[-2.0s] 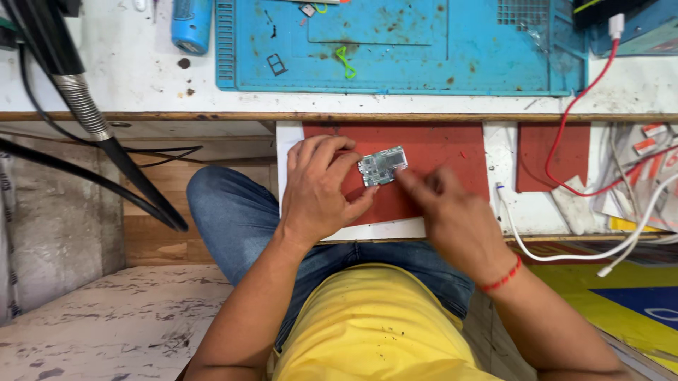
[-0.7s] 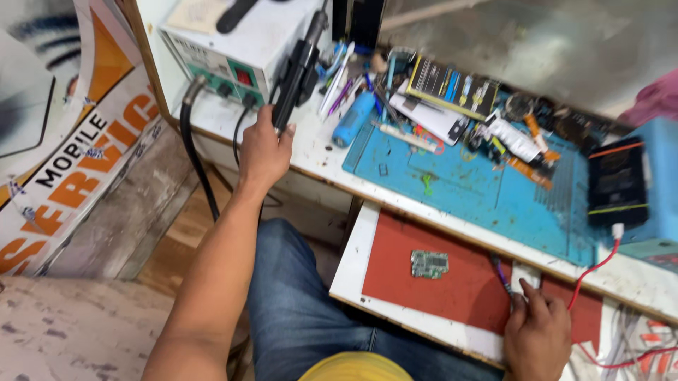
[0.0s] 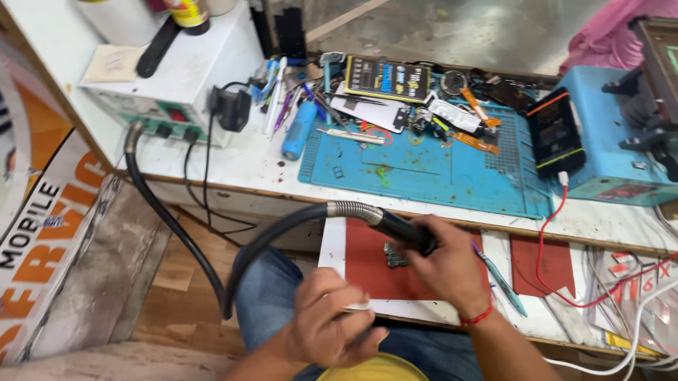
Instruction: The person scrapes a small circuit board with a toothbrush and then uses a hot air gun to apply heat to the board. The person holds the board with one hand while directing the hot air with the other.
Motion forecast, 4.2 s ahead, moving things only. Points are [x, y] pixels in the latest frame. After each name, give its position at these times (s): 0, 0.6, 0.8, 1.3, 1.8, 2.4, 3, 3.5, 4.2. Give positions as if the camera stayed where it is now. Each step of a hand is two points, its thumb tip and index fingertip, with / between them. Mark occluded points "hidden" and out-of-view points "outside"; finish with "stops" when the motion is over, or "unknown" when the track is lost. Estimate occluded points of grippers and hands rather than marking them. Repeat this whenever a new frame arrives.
small green circuit board: [395, 255] [395, 255] [395, 255] [403, 247] [415, 247] [414, 260] [411, 254] stops
black hot air gun with hose: [405, 231] [335, 260] [333, 248] [338, 252] [351, 261] [340, 260] [351, 264] stops
left hand: [393, 320]/[365, 287] [360, 255]/[374, 247] [358, 244]/[373, 240] [357, 246]/[368, 234] [365, 256]/[370, 242] [364, 252]/[368, 239] [369, 259]/[375, 245] stops
right hand: [395, 247]/[405, 226] [433, 237]/[426, 223] [429, 260]/[410, 231] [421, 262]/[403, 237] [421, 262]/[407, 241] [418, 266]/[413, 240] stops

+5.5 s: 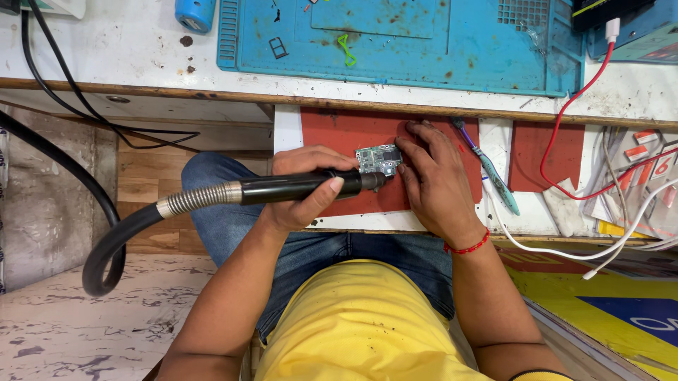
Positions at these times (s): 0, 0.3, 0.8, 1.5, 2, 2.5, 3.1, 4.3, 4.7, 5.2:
black hot air gun with hose: [302, 187] [302, 183] [305, 186] [304, 185] [296, 177] [293, 174] [301, 183] [299, 178] [304, 174] [309, 182]
left hand: [339, 183]/[349, 165] [338, 175]/[345, 153] [340, 175]/[345, 147] [340, 172]/[344, 149] [336, 168]/[341, 145] [333, 165]/[338, 144] [338, 172]/[343, 151] [334, 165]/[340, 146] [338, 164]/[340, 137] [343, 173]/[345, 149]

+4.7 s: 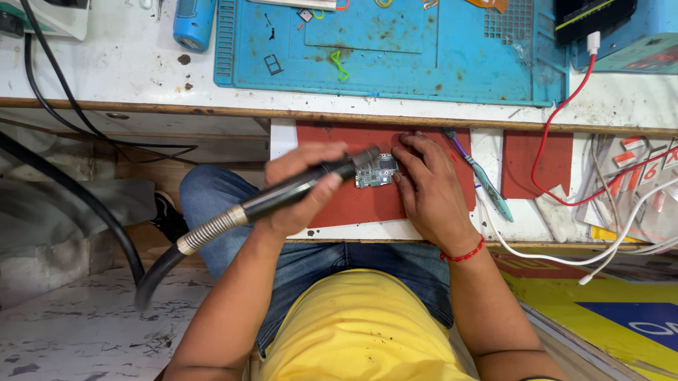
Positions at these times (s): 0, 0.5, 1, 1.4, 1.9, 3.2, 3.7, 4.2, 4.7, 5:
black hot air gun with hose: [300, 187] [305, 195] [304, 195] [297, 189] [302, 196] [305, 194] [303, 188] [297, 179] [294, 182] [322, 189]
left hand: [333, 177]/[335, 151] [338, 186]/[340, 161] [338, 184]/[338, 162] [333, 177]/[334, 155] [334, 186]/[335, 167] [338, 189]/[341, 169] [340, 185]/[342, 167] [331, 163]/[331, 146] [335, 176]/[337, 161] [356, 194]/[355, 174]

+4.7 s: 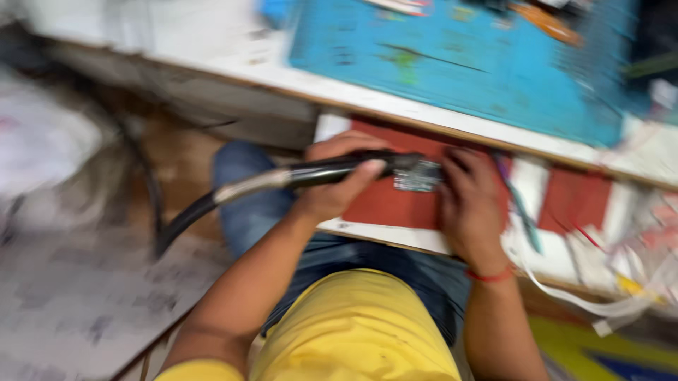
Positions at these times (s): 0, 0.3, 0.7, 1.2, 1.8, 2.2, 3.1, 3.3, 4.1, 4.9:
small green circuit board: [417, 176] [427, 175] [409, 175] [411, 181] [407, 182] [402, 181] [405, 181] [403, 189] [397, 166] [403, 172]
black hot air gun with hose: [341, 169] [366, 182] [330, 185] [322, 183] [316, 185] [315, 185] [314, 187] [311, 187] [311, 187] [307, 181]
left hand: [384, 172]/[387, 158] [398, 193]/[401, 174] [366, 185]/[371, 170] [361, 177]/[364, 159] [357, 186]/[363, 168] [356, 187]/[361, 168] [353, 189]/[358, 175] [348, 179]/[353, 164] [348, 185]/[353, 165] [343, 169]/[343, 151]
right hand: [444, 187]/[447, 159] [444, 192]/[443, 162] [432, 186]/[423, 157] [432, 192]/[427, 159] [432, 195]/[423, 162] [429, 195]/[419, 164] [428, 193]/[419, 164] [429, 195]/[419, 166] [420, 183]/[414, 150] [424, 183]/[417, 152]

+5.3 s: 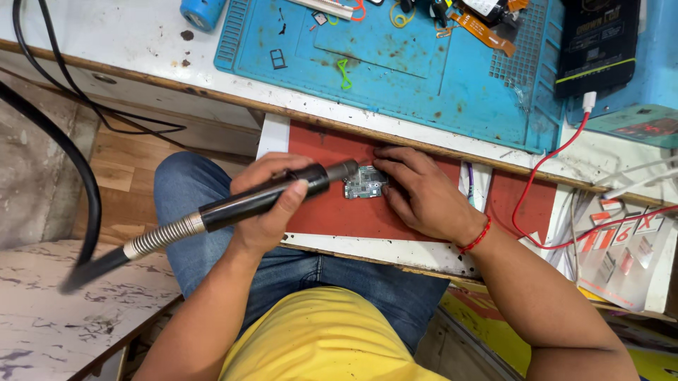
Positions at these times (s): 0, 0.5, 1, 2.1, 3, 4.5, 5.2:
black hot air gun with hose: [265, 198] [266, 204] [275, 212] [273, 199] [264, 203] [278, 213] [280, 217]
left hand: [304, 183]/[303, 162] [307, 192]/[307, 172] [316, 210]/[320, 189] [309, 187]/[311, 169] [303, 187]/[300, 167] [321, 210]/[322, 185] [323, 216]/[325, 190]

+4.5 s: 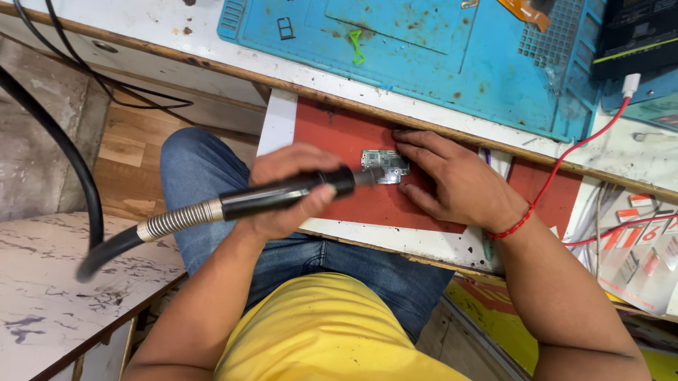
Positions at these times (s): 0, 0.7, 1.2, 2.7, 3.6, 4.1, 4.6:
black hot air gun with hose: [287, 194] [289, 198] [283, 189] [286, 196] [287, 198] [282, 189] [273, 189]
left hand: [333, 193]/[334, 167] [334, 199]/[338, 172] [326, 183]/[328, 160] [330, 195]/[332, 174] [332, 199]/[336, 173] [325, 183]/[327, 156] [316, 180]/[319, 161]

